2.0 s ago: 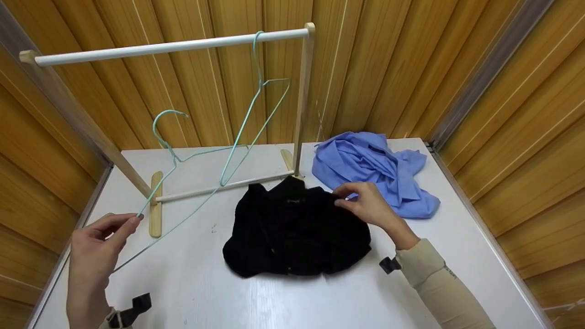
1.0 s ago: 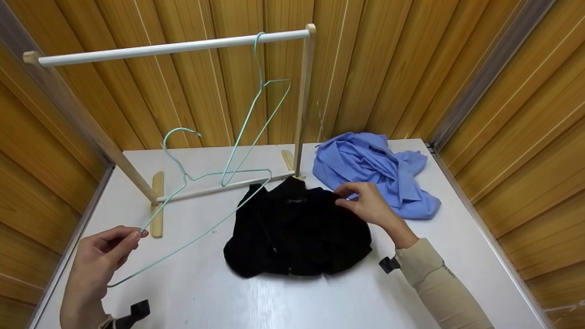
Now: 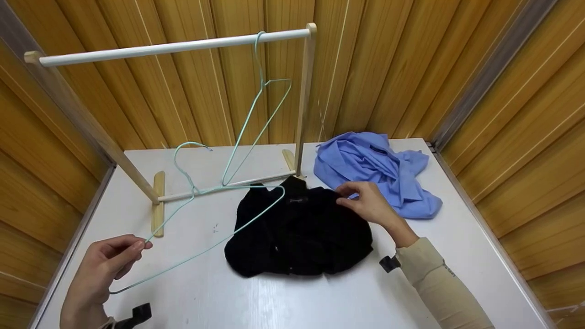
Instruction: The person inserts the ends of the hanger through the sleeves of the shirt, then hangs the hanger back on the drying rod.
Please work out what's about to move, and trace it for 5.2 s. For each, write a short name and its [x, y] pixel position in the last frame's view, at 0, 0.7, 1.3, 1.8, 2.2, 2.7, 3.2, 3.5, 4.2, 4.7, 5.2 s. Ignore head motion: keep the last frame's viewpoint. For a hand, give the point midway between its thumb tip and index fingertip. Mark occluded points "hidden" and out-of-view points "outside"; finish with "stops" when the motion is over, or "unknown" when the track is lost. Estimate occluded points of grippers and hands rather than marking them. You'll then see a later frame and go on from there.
mint green wire hanger: [196, 192] [200, 195] [210, 200] [220, 197] [227, 196] [235, 195] [248, 195] [252, 194] [260, 194] [269, 193] [277, 194]
left hand: [150, 248] [158, 250] [169, 244] [180, 240] [188, 238] [197, 236] [209, 234] [214, 233] [223, 231] [231, 228] [238, 228]

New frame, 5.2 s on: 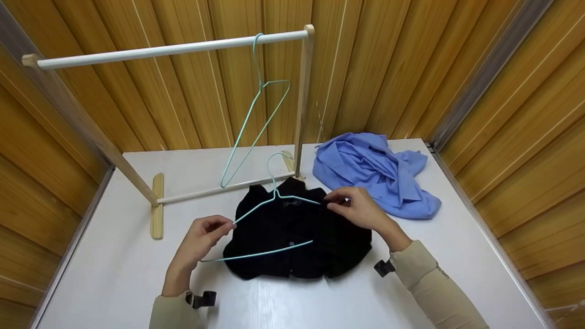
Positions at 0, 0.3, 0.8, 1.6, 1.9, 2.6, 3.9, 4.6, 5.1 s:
mint green wire hanger: [276, 196] [279, 195] [283, 195] [293, 197] [297, 198] [304, 198] [312, 193] [319, 187] [320, 185]
left hand: [237, 229] [240, 229] [244, 229] [254, 228] [258, 227] [264, 227] [262, 220] [240, 211] [254, 219]
right hand: [331, 206] [332, 204] [331, 206] [328, 206] [326, 204] [323, 204] [329, 198] [333, 193] [334, 191]

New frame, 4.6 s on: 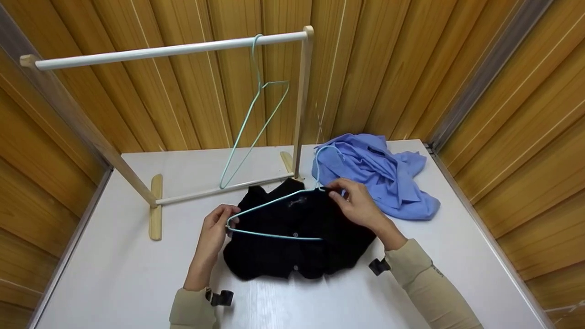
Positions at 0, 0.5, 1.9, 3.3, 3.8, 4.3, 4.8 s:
left hand: [239, 212] [253, 220] [265, 229] [243, 208] stops

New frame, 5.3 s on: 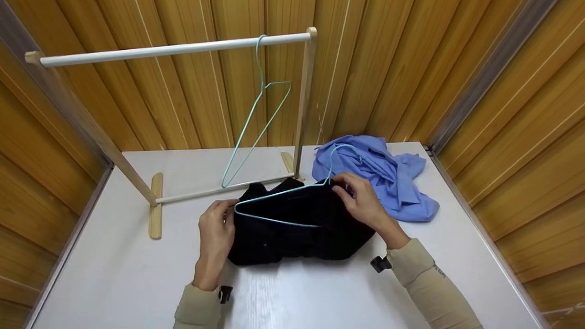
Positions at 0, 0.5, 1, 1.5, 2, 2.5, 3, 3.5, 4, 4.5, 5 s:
left hand: [239, 207] [238, 204] [238, 203] [238, 201] [238, 199] [235, 198] [232, 197] [232, 196] [238, 200] [234, 198] [240, 199]

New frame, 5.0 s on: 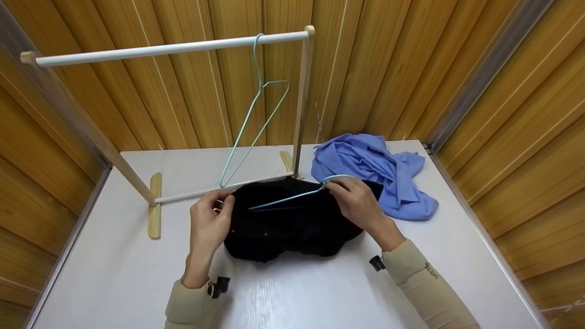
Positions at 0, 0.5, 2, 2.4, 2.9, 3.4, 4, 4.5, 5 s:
mint green wire hanger: [321, 189] [318, 188] [306, 190] [307, 190] [309, 190] [311, 190] [307, 186] [300, 183] [296, 183]
left hand: [238, 199] [261, 204] [296, 210] [291, 209] [286, 208] [277, 205] [273, 204] [266, 202] [262, 203]
right hand: [332, 190] [330, 190] [318, 194] [319, 195] [321, 194] [322, 194] [327, 190] [332, 189] [333, 190]

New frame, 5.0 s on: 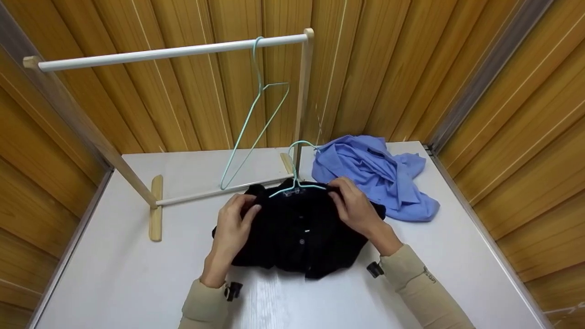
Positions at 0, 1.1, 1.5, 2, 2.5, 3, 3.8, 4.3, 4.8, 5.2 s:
mint green wire hanger: [296, 185] [296, 183] [291, 185] [291, 190] [288, 190] [282, 189] [262, 179] [250, 172] [232, 170] [219, 166]
black button-up shirt: [297, 229] [298, 230] [296, 231] [295, 233] [294, 233] [290, 232] [282, 225] [276, 219] [267, 216] [258, 213]
left hand: [263, 205] [248, 216] [242, 217] [242, 220] [242, 226] [237, 224] [222, 220] [211, 218] [197, 220] [187, 220]
right hand: [333, 192] [333, 193] [335, 197] [340, 207] [338, 205] [338, 203] [344, 203] [344, 203] [339, 214] [335, 219]

